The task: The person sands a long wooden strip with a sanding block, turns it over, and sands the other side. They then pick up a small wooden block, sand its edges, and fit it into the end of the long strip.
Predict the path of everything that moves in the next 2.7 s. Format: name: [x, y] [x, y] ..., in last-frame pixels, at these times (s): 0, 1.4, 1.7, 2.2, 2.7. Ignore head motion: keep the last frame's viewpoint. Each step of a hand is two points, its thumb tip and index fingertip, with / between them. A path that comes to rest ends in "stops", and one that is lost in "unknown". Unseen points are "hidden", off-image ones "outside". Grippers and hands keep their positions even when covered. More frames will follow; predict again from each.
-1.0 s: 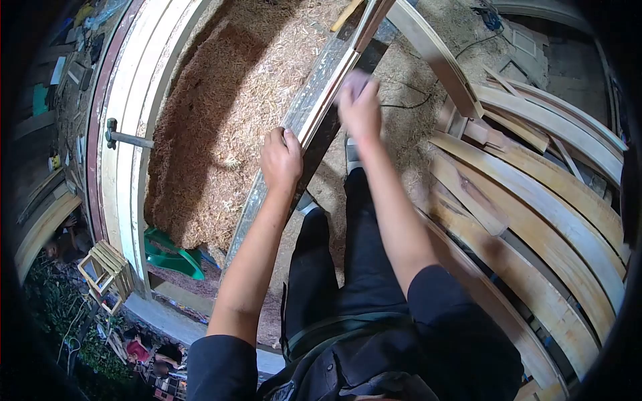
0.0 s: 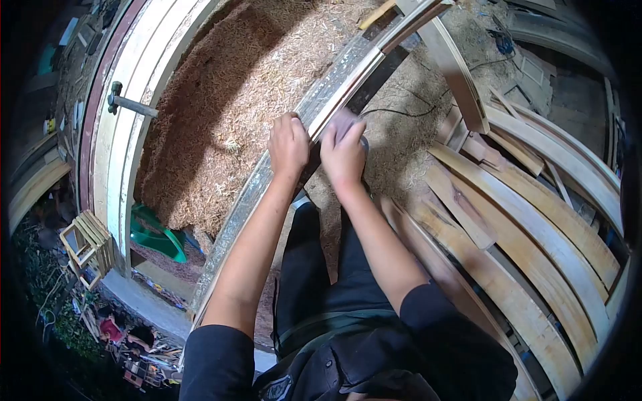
purple sanding block: [343, 124] [294, 197] [299, 180] [304, 174] [307, 166]
long wooden strip with angled ends: [301, 146] [262, 197] [260, 201] [261, 198] [265, 193]
left hand: [295, 121]/[294, 118] [241, 215]/[261, 191] [244, 217]/[261, 192] [249, 220]/[261, 191] [256, 219]/[259, 189]
right hand: [334, 119]/[355, 117] [287, 197]/[302, 189] [289, 182]/[310, 175] [299, 171]/[318, 164] [299, 167]/[319, 158]

